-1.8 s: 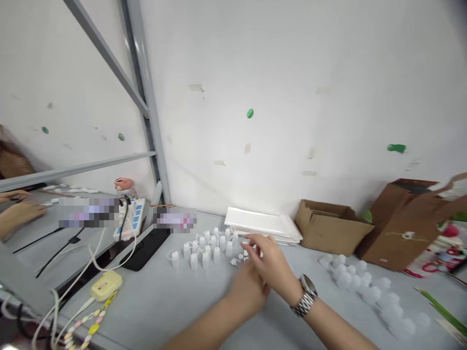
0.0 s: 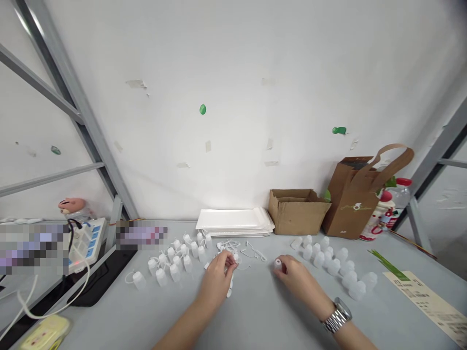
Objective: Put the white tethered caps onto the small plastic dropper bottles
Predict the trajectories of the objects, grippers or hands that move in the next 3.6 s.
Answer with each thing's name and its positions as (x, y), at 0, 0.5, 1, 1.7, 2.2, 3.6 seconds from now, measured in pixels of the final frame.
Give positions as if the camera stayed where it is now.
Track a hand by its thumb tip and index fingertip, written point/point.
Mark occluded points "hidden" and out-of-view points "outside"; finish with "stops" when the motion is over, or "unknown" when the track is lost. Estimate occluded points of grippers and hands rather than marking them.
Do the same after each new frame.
small translucent dropper bottle: (279, 265) (269, 261) (265, 265) (260, 268) (259, 269) (255, 276)
white tethered cap: hidden hidden (234, 257) (229, 251) (235, 259) (244, 269)
left hand: (232, 262)/(235, 264) (233, 270)/(239, 260) (234, 265)/(237, 266) (236, 255)/(229, 247) (241, 260)/(238, 252) (248, 266)/(248, 266)
right hand: (278, 268)/(278, 273) (266, 263)/(273, 273) (262, 268)/(271, 279) (257, 272)/(262, 280) (256, 273)/(258, 278) (252, 280)/(251, 281)

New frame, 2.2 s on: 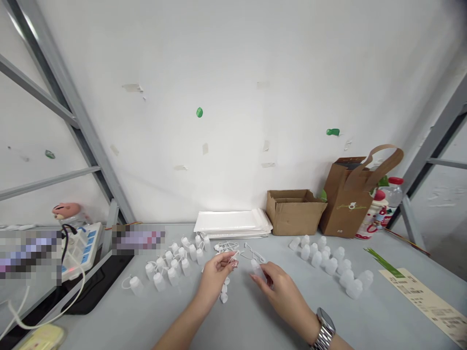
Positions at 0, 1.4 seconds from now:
white tethered cap: (233, 262) (243, 271)
left hand: (239, 262)/(237, 254) (247, 268)/(246, 268)

